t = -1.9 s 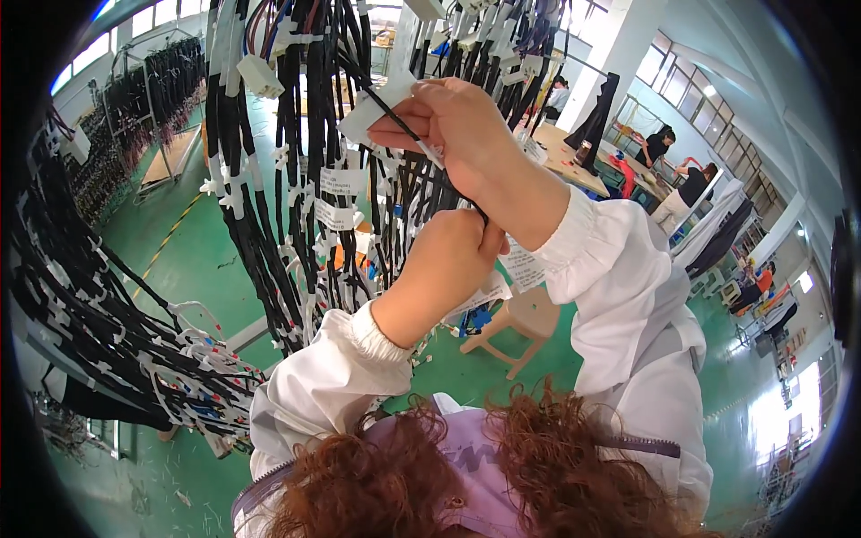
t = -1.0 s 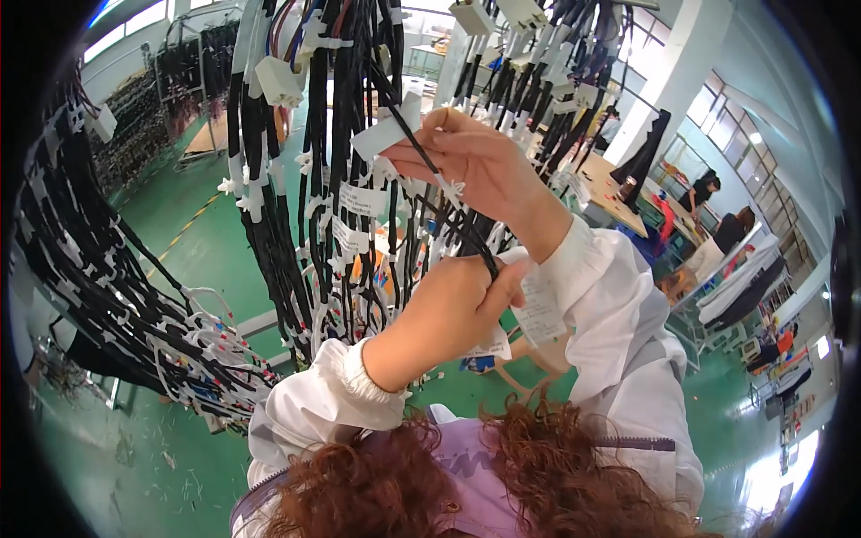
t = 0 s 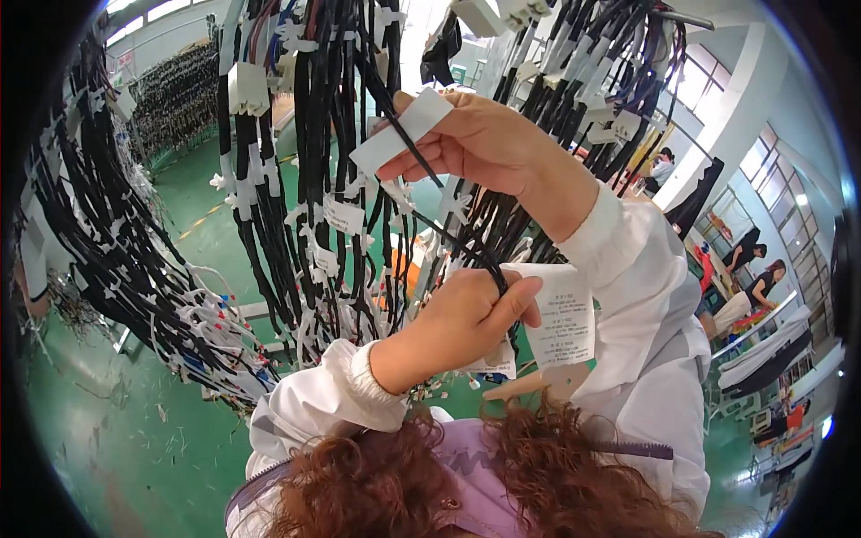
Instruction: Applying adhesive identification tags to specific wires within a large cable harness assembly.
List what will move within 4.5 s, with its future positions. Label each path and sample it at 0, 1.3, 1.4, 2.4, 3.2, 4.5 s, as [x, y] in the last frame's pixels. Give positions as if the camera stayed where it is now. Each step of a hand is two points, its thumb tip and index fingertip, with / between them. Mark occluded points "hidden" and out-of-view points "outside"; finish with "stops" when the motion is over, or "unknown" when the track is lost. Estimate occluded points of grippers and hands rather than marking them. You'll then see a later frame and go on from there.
white adhesive tag: [401, 130] [390, 148] [390, 148] [438, 127] [428, 134] [447, 113]
strip of printed labels: [558, 316] [557, 329] [556, 330] [489, 182] [478, 191] [497, 281]
white label roll: [494, 360] [479, 358] [479, 358] [440, 272] [447, 253] [431, 325]
black wire harness: [441, 186] [452, 192] [452, 192] [500, 161] [499, 157] [429, 182]
left hand: [538, 285]/[523, 323] [541, 280]/[525, 326] [540, 280]/[523, 325] [412, 160]/[431, 159] [403, 154]/[415, 157] [454, 257]/[460, 257]
right hand: [406, 95]/[380, 130] [393, 109]/[388, 133] [392, 110]/[388, 133] [428, 96]/[432, 119] [425, 98]/[418, 121] [415, 149]/[438, 148]

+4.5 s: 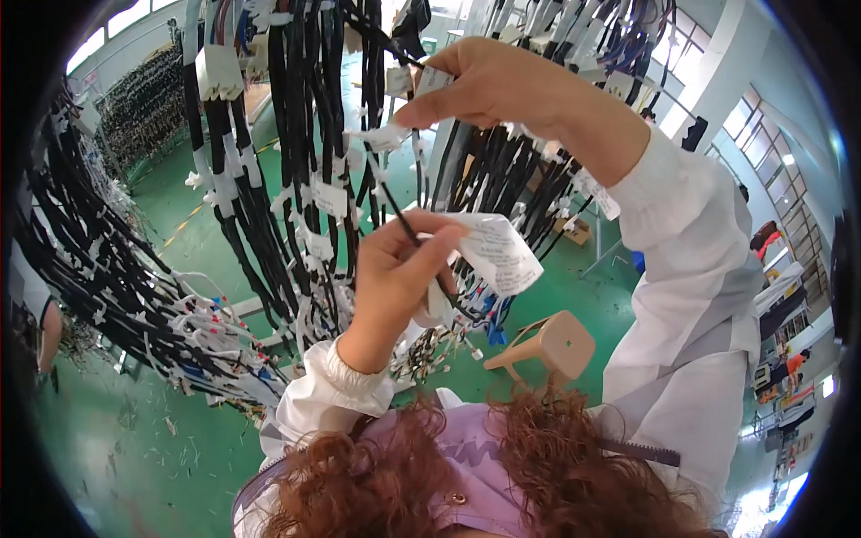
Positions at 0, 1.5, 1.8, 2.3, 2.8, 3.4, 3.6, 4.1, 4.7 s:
white adhesive tag: [433, 81] hidden hidden [389, 86] stops
white adhesive tag: hidden hidden [424, 293] [486, 257] [456, 277] [426, 188] [416, 161] [449, 260] [483, 214]
strip of printed labels: [496, 252] [432, 324] [433, 327] [451, 311] [446, 330] [410, 373] [418, 374] [459, 407] [386, 412]
black wire harness: [417, 155] [367, 270] [375, 272] [383, 270] [384, 265] [352, 269] [372, 217] [406, 245] [468, 91]
left hand: [450, 230]/[456, 230] [402, 299]/[394, 280] [405, 300]/[404, 278] [427, 309]/[429, 299] [431, 302]/[426, 313] [402, 319]/[387, 345] [426, 314]/[400, 344] [495, 354]/[441, 375] [385, 346]/[377, 372]
right hand: [400, 121]/[424, 118] [434, 300]/[437, 284] [435, 295]/[438, 287] [513, 241]/[501, 240] [467, 280]/[452, 269] [399, 237]/[394, 210] [430, 156]/[433, 127] [443, 246]/[435, 221] [461, 157]/[468, 132]

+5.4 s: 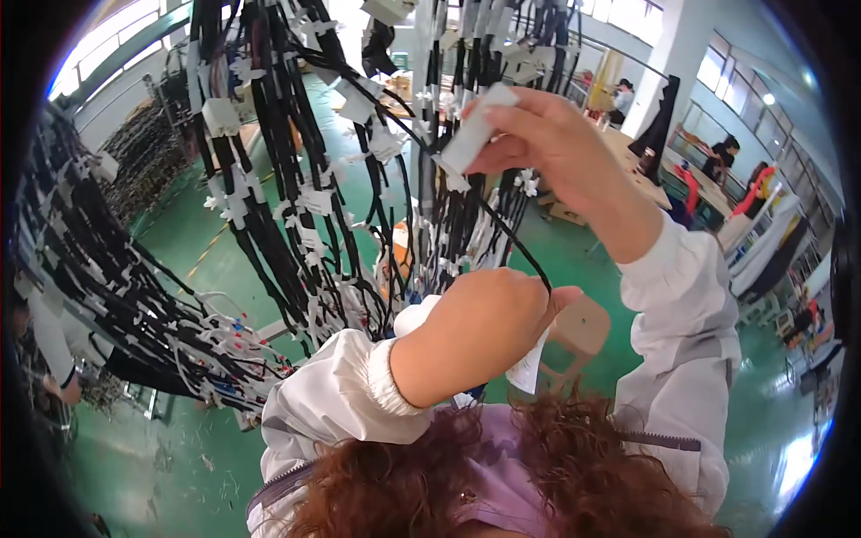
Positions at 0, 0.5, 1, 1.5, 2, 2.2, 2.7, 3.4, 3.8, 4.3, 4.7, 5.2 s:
white adhesive tag: [478, 128] [404, 124] [400, 117] [387, 129] [368, 139] [363, 142] [349, 150] [380, 139] [396, 133] [396, 137] [393, 140] [385, 138]
strip of printed labels: [526, 366] [513, 376] [512, 378] [500, 397] hidden hidden hidden [416, 232] [430, 217] [468, 398] stops
white label roll: [416, 319] [412, 323] [411, 323] [396, 343] [404, 340] [403, 341] [396, 337] [377, 254] [379, 251] [388, 239] [385, 237] [388, 226]
black wire harness: [478, 199] [470, 192] [468, 192] [440, 208] [433, 203] [431, 205] [428, 211] [474, 194] [512, 154] [530, 159] [532, 177] [541, 203]
left hand: [568, 302]/[512, 318] [559, 311]/[506, 327] [561, 311]/[504, 329] [543, 345]/[497, 347] [542, 338]/[500, 339] [538, 338]/[499, 338] [532, 348]/[486, 347] [359, 170]/[384, 217] [378, 166]/[383, 182] [378, 153]/[388, 156] [377, 152]/[390, 151] [372, 135]/[405, 159]
right hand: [494, 107]/[471, 115] [419, 104]/[415, 114] [413, 97]/[413, 109] [418, 114]/[369, 141] [373, 82]/[309, 150] [369, 82]/[313, 156] [367, 80]/[323, 168] [370, 87]/[373, 166] [371, 77]/[401, 152] [362, 95]/[404, 147] [359, 98]/[416, 149] [356, 111]/[411, 137]

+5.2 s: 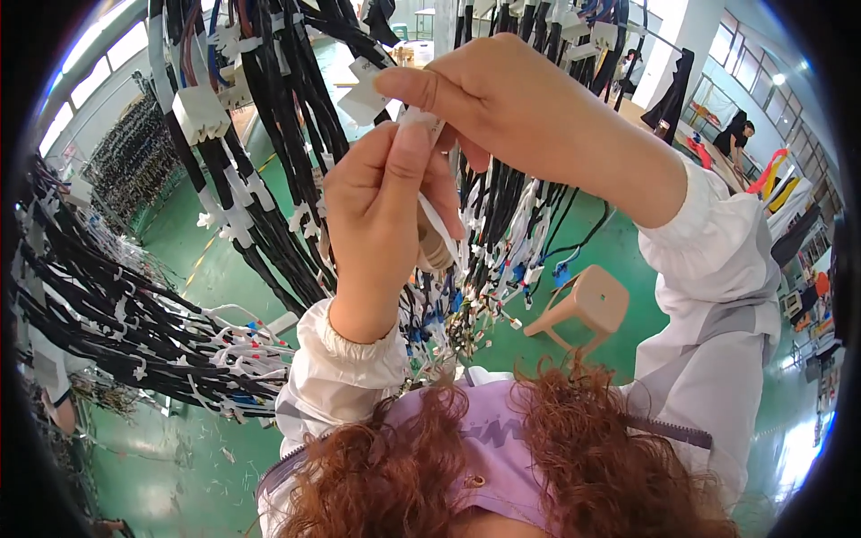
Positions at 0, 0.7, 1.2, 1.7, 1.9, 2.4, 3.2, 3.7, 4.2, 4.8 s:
white adhesive tag: [418, 125] [358, 151] hidden hidden hidden hidden hidden hidden hidden hidden
strip of printed labels: [487, 376] [487, 376] [487, 376] [487, 376] [487, 376] [487, 376] [523, 382] [546, 404] [487, 414] [354, 437]
white label roll: [432, 238] [392, 378] [462, 406] [488, 436] [478, 420] hidden hidden [520, 395] [433, 471] [351, 500]
black wire harness: [603, 208] [407, 196] hidden hidden hidden hidden hidden hidden hidden hidden
left hand: [409, 126]/[447, 153] [294, 292]/[370, 344] [460, 436]/[425, 359] [505, 437]/[492, 420] [488, 427]/[478, 418] [451, 463]/[449, 458] [477, 433]/[473, 431] [533, 407]/[529, 388] [438, 469]/[429, 444] [324, 478]/[340, 473]
right hand: [386, 94]/[451, 124] [535, 253]/[493, 238] [452, 366]/[425, 376] [477, 424]/[468, 432] [503, 433]/[498, 440] [491, 399]/[491, 397] [519, 417]/[515, 410] [558, 445]/[544, 436] [471, 377]/[458, 360] [357, 401]/[341, 396]

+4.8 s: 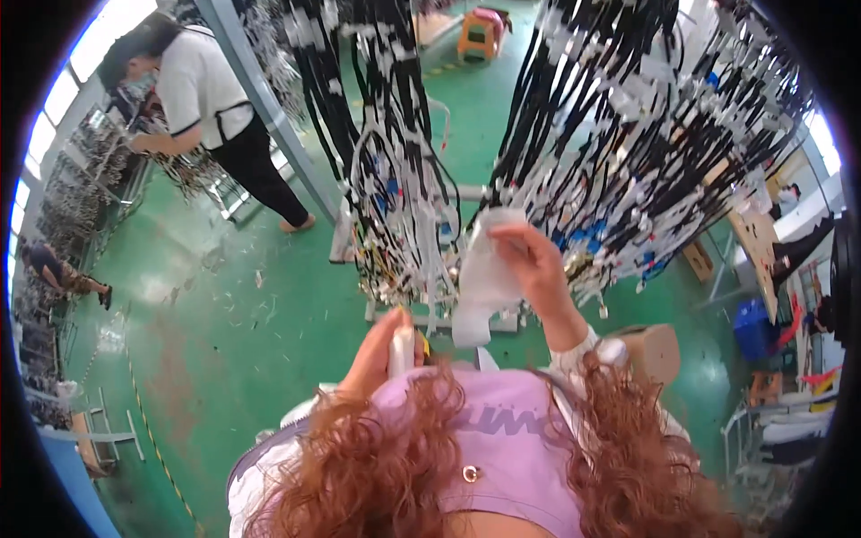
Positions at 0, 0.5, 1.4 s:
strip of printed labels: [487, 273] [429, 269] [416, 329]
white label roll: [402, 350] [381, 323] hidden
left hand: [396, 311]/[412, 317] [408, 279]/[423, 286] [409, 340]/[409, 335]
right hand: [503, 249]/[493, 236] [450, 256]/[448, 243] [429, 326]/[434, 320]

